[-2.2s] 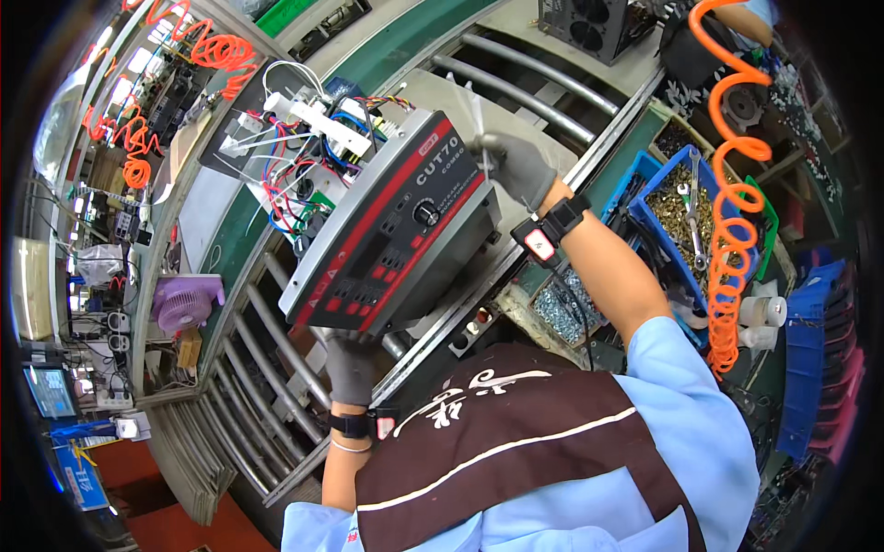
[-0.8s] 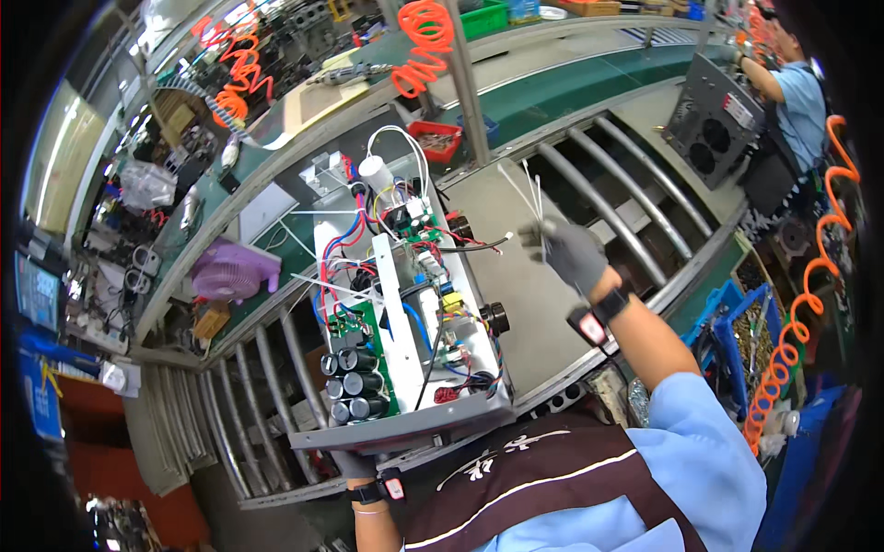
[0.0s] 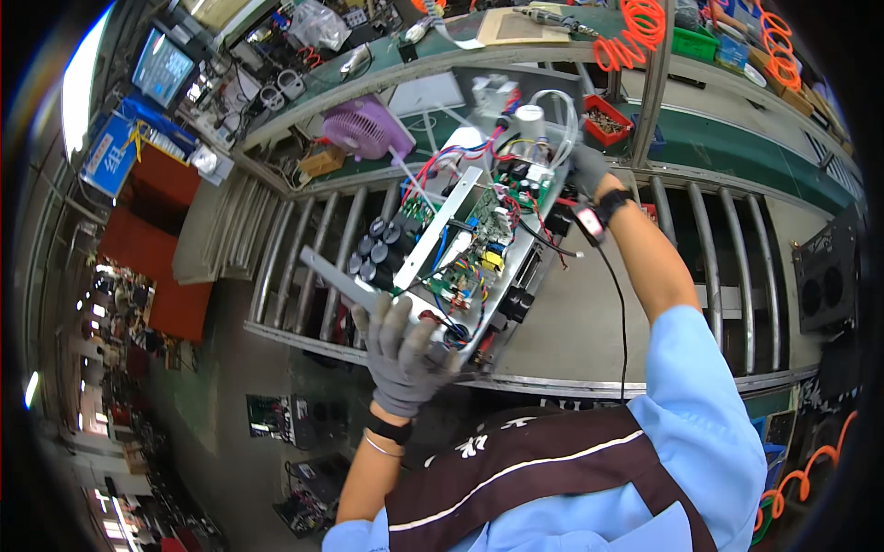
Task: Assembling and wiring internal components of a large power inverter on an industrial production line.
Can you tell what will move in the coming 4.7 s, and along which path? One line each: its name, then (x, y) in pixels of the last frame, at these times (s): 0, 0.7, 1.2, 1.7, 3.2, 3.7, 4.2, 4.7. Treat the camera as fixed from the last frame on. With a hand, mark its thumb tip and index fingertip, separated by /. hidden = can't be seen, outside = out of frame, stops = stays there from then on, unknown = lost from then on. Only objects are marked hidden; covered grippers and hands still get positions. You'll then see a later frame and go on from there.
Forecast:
open grey inverter chassis with red front panel: (463, 232) (601, 252) stops
bunch of white zip ties: (709, 280) (726, 321) (542, 382) (501, 360) (489, 332) hidden hidden hidden
multicolored twisted wire harness: (456, 320) (456, 320) (456, 320) (456, 320) (473, 335) hidden hidden hidden
left hand: (454, 344)/(426, 323) (445, 321)/(404, 300) (532, 371)/(549, 360) (489, 354)/(496, 355) (500, 333)/(510, 321) (466, 346)/(473, 339) (565, 333)/(574, 326) (665, 350)/(663, 348)
right hand: (556, 162)/(556, 151) (711, 338)/(706, 325) (547, 402)/(548, 395) (524, 388)/(526, 379) (612, 286)/(603, 269) (584, 305)/(571, 278) (703, 498)/(706, 495) outside

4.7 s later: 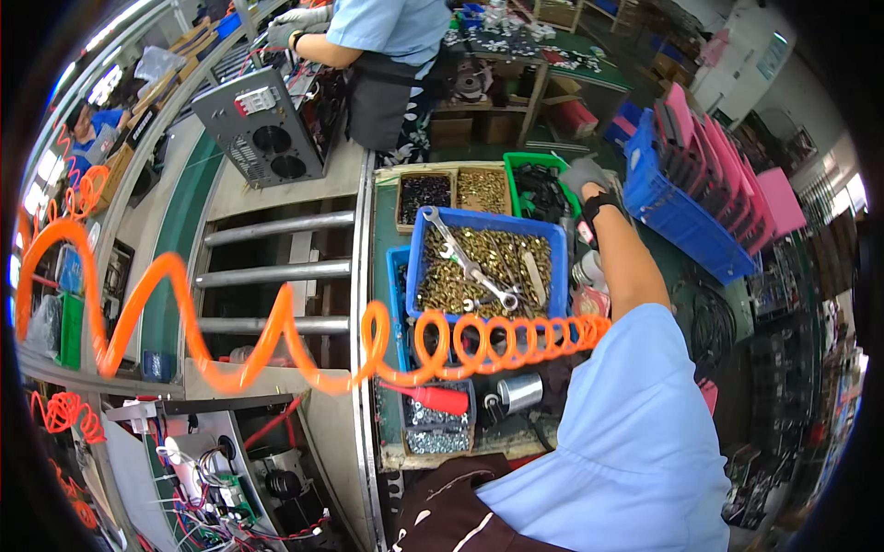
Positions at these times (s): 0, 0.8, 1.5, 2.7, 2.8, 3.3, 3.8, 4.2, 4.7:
left hand: (295, 461)/(300, 450) outside outside outside outside outside outside outside outside
right hand: (562, 172)/(577, 171) (372, 230)/(381, 219) (488, 148)/(500, 147) outside outside outside outside outside outside

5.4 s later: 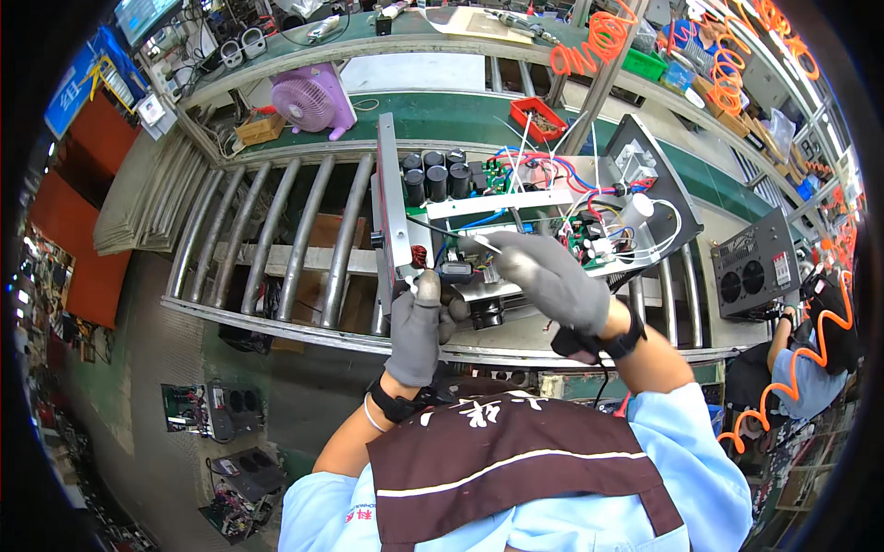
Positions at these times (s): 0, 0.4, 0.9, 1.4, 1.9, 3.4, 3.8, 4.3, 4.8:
bunch of white zip ties: (413, 288) (434, 322) (430, 298) (424, 297) (428, 297) (441, 310) (421, 292) (437, 291) (448, 290)
white zip tie: (488, 246) (494, 281) (470, 289) (484, 301) (475, 282) (465, 270) (473, 267) (482, 274) (486, 269)
black cylindrical ferrite core: (456, 272) (456, 285) (469, 286) (478, 283) (479, 284) (475, 282) (479, 280) stops
multicolored twisted wire harness: (434, 272) (464, 273) (437, 284) (442, 280) (441, 279) (434, 293) (432, 284) (448, 284) (459, 287)
left hand: (435, 276)/(457, 296) (430, 270)/(465, 286) (444, 289)/(452, 274) (454, 282)/(468, 274) (458, 281)/(470, 271) (464, 296)/(467, 279) (454, 278)/(470, 271) (468, 275)/(478, 263) (494, 282)/(482, 259)
right hand: (499, 259)/(477, 247) (507, 301)/(493, 306) (478, 297)/(465, 292) (501, 316)/(496, 312) (497, 297)/(492, 305) (469, 257)/(479, 250) (478, 261)/(488, 247) (494, 257)/(493, 248) (485, 250)/(489, 240)

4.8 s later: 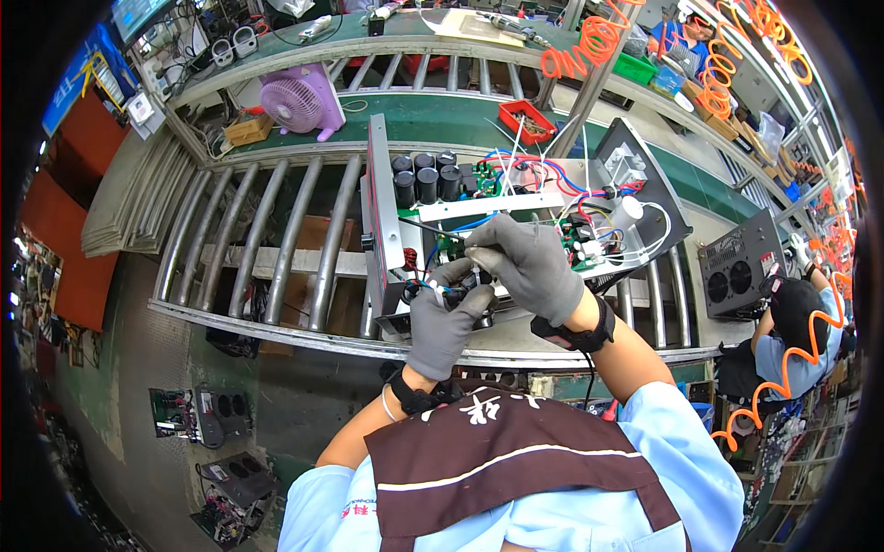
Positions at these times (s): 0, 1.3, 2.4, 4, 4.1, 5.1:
bunch of white zip ties: (438, 293) (427, 293) (430, 322) (427, 228) (429, 226) (446, 212)
white zip tie: (477, 272) (465, 265) (454, 291) (455, 260) (455, 259) (454, 266)
white zip tie: hidden hidden (488, 379) hidden hidden (449, 242)
black cylindrical ferrite core: (475, 279) (474, 279) (455, 292) (453, 264) (453, 263) (454, 271)
multicolored twisted wire harness: (449, 290) (431, 289) (427, 304) (427, 270) (426, 268) (428, 276)
left hand: (484, 285)/(471, 262) (464, 278)/(467, 262) (443, 327)/(431, 334) (419, 232)/(433, 231) (422, 235)/(431, 232) (440, 233)/(421, 231)
right hand: (476, 253)/(480, 243) (477, 252)/(473, 244) (532, 318)/(528, 323) (426, 254)/(420, 267) (423, 257)/(422, 263) (434, 286)/(437, 277)

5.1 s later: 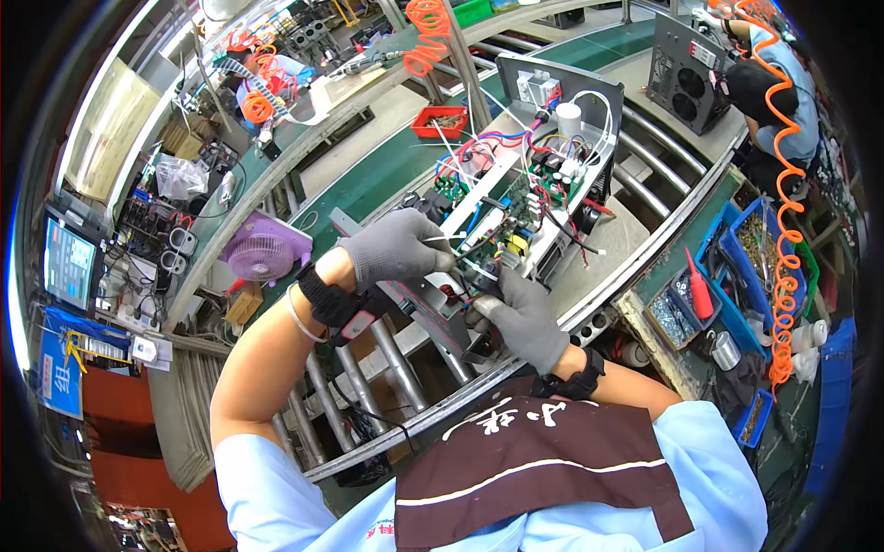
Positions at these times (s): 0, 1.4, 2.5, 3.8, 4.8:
bunch of white zip ties: (442, 239) (436, 240) (423, 231) (412, 233) (409, 227)
white zip tie: (463, 258) (462, 268) (459, 271) (435, 273) (435, 272)
left hand: (451, 257)/(436, 268) (441, 259)/(425, 264) (436, 257)/(426, 272) stops
right hand: (480, 298)/(477, 291) (481, 313)/(465, 298) (468, 299)/(453, 286) (456, 276)/(455, 288) (453, 276)/(450, 286)

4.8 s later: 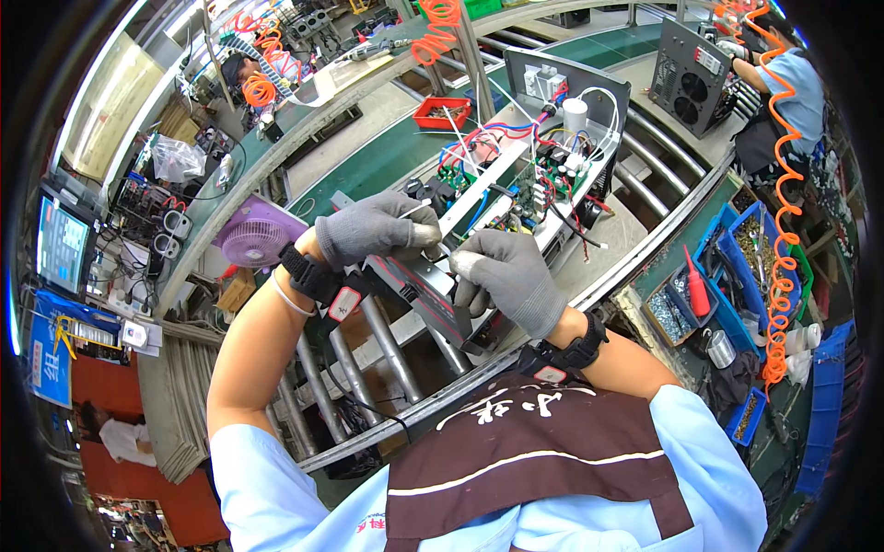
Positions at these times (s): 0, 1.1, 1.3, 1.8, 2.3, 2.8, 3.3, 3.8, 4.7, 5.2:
bunch of white zip ties: (414, 208) (369, 252) (373, 261) (526, 341) (531, 259) (476, 147) (457, 183) (453, 213) (457, 256) (453, 249)
white zip tie: (445, 251) (415, 252) (436, 265) (413, 239) stops
left hand: (437, 238)/(427, 251) (413, 257)/(420, 268) (422, 273)/(429, 282) (505, 328)/(515, 309) (544, 278)/(554, 275) (507, 238)/(497, 235) (478, 266)/(458, 271) (465, 268)/(467, 268) (477, 265)/(461, 261) (445, 279)/(457, 264)
right hand: (460, 259)/(456, 269) (443, 261)/(441, 257) (457, 276)/(454, 268) (547, 301)/(534, 268) (541, 232)/(534, 233) (488, 105)/(485, 110) (463, 141)/(463, 147) (453, 174)/(452, 182) (479, 260)/(464, 251) (473, 255)/(462, 248)

